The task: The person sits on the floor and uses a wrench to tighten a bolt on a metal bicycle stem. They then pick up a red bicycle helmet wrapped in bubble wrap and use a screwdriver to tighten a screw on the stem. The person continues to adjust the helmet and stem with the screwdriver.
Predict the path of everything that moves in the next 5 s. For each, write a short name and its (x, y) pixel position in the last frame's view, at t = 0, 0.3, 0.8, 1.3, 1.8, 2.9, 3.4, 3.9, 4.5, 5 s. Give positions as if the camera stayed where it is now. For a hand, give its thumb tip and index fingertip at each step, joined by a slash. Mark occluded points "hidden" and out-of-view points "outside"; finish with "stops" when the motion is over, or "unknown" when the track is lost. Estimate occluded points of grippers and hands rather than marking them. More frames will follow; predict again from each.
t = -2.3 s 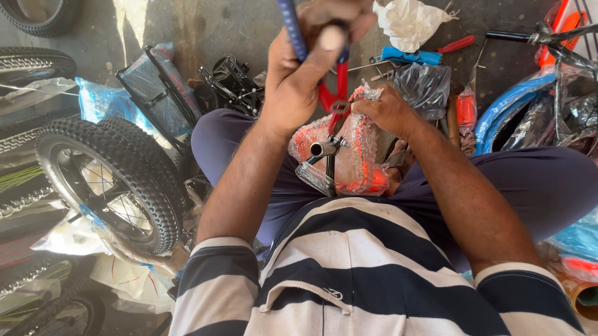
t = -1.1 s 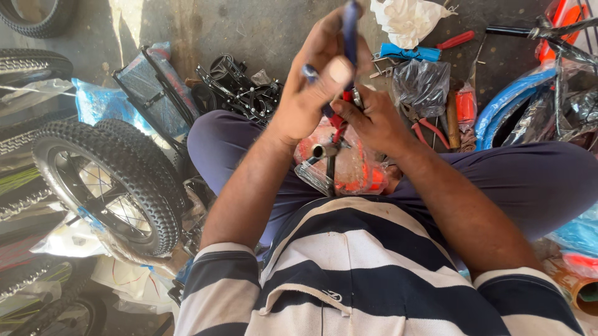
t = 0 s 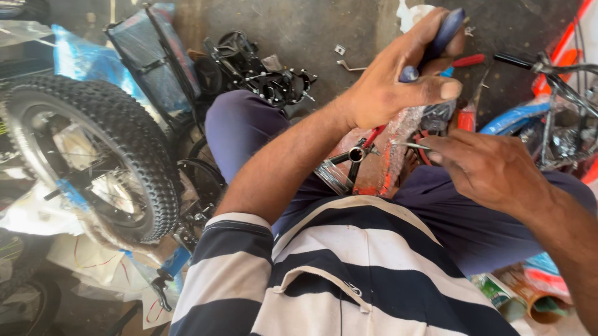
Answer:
red pliers with blue handles: (407, 90) (405, 91) (402, 88) (397, 98) (395, 96) (398, 102) (398, 97) (401, 93) (398, 94) (400, 88)
silver bent socket wrench: (420, 147) (407, 159) (388, 147) (395, 142) (379, 153) (380, 153) (393, 149) (387, 153) (385, 147) (384, 143)
left hand: (455, 93)/(453, 52) (449, 98)/(446, 57) (450, 99)/(456, 39) (436, 119)/(446, 65) (434, 114)/(442, 63) (429, 129)/(434, 84) (430, 116)/(435, 77) (437, 115)/(451, 61) (429, 127)/(440, 78) (441, 105)/(433, 79)
right hand: (444, 159)/(426, 141) (429, 168)/(419, 156) (401, 143)/(399, 135) (387, 151)/(393, 122) (398, 151)/(404, 144) (393, 145)/(398, 131) (407, 150)/(416, 143) (395, 153)/(405, 148) (392, 140)/(393, 131) (387, 141)/(389, 114)

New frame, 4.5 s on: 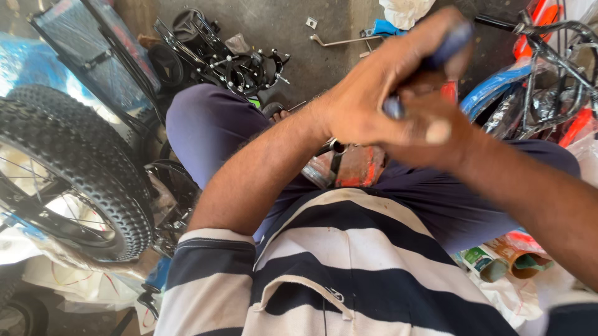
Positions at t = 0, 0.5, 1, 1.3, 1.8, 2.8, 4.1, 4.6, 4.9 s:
red pliers with blue handles: (400, 98) (397, 88) (395, 87) (397, 81) (403, 85) (402, 82) (404, 84) (397, 85) (400, 81)
silver bent socket wrench: (375, 145) (374, 140) (368, 150) (370, 139) (393, 129) (370, 146) (377, 135) (359, 150) (366, 150)
left hand: (438, 137)/(444, 79) (446, 109)/(431, 76) (454, 105)/(446, 63) (451, 110)/(439, 69) (457, 102)/(462, 57) (456, 106)/(446, 62) (454, 102)/(449, 61) (454, 88)/(444, 58) (456, 95)/(447, 60)
right hand: (380, 135)/(380, 125) (377, 138)/(378, 110) (378, 144)/(396, 144) (353, 153)/(364, 125) (376, 113)/(376, 109) (389, 144)/(400, 137) (362, 149)/(376, 127) (367, 154)/(381, 152) (381, 150)/(397, 143)

